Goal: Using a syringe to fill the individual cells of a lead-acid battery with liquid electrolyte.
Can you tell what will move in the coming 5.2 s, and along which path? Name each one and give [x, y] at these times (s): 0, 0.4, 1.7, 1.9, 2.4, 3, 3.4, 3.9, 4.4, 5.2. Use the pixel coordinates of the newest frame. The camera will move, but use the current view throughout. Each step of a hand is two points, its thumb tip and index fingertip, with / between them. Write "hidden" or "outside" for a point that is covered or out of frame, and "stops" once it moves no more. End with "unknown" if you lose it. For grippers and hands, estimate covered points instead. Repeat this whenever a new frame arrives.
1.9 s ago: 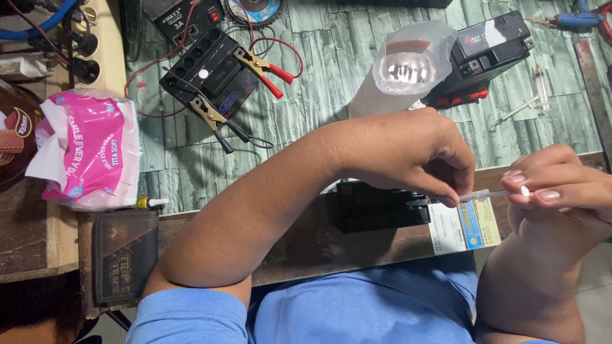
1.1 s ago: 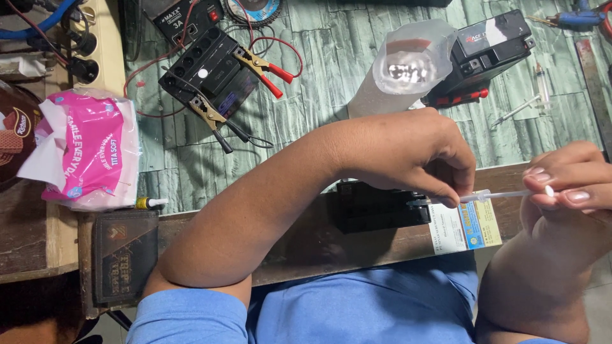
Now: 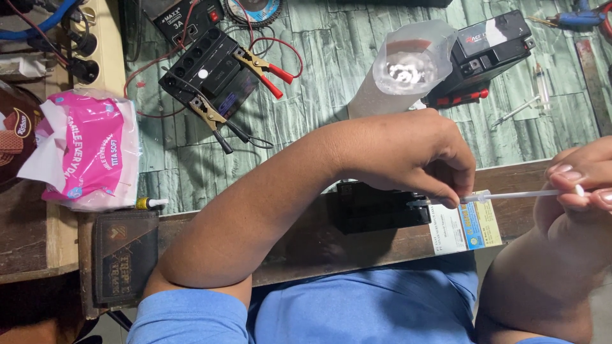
clear syringe with white plunger: [481, 197] [481, 197] [482, 194] [481, 191] [505, 184] [540, 47] outside outside outside outside
left hand: [458, 208]/[461, 199] [458, 209]/[459, 199] [456, 205]/[457, 201] [456, 204]/[457, 198] [480, 198]/[480, 190] [520, 61]/[533, 37] [467, 16]/outside [456, 11]/outside [456, 10]/outside [452, 10]/outside
right hand: [573, 190]/[590, 200] [580, 192]/[587, 197] [588, 190]/[586, 184] [584, 180]/[582, 182] unknown

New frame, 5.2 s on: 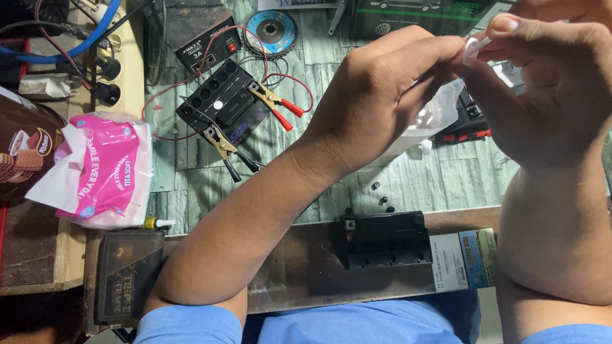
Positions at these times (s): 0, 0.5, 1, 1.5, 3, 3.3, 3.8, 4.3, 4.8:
clear syringe with white plunger: [470, 50] [468, 53] [519, 94] [570, 232] [502, 259] [486, 254] [477, 251] stops
left hand: [455, 71]/[466, 48] [458, 69]/[466, 50] [494, 114]/[513, 89] [545, 240]/[558, 229] [498, 274]/[490, 261] [488, 269]/[470, 257] [465, 259]/[468, 256] [458, 258]/[468, 257] [455, 257]/[468, 256]
right hand: [455, 60]/[502, 25] [455, 54]/[485, 40] [507, 90]/[546, 76] [551, 204]/[594, 228] [488, 250]/[532, 255] [474, 249]/[512, 249] [481, 261]/[500, 248] [489, 246]/[502, 253] [488, 247]/[506, 254]

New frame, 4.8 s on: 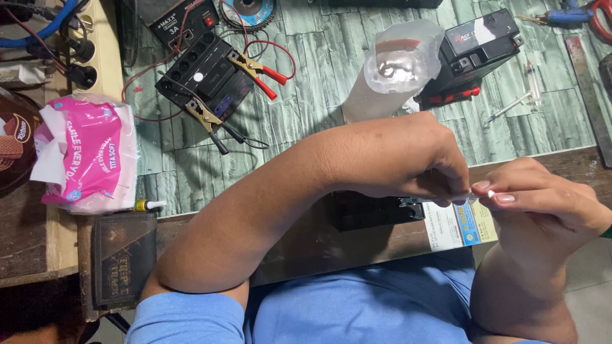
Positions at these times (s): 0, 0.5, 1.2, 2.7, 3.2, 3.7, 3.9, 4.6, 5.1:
right hand: [479, 196]/[496, 200] [485, 193]/[502, 200] [502, 193]/[519, 200] [543, 189]/[565, 205] [558, 192]/[579, 207] [568, 192]/[587, 206] [571, 190]/[589, 205] [583, 189]/[582, 196] [584, 199]/[574, 186]

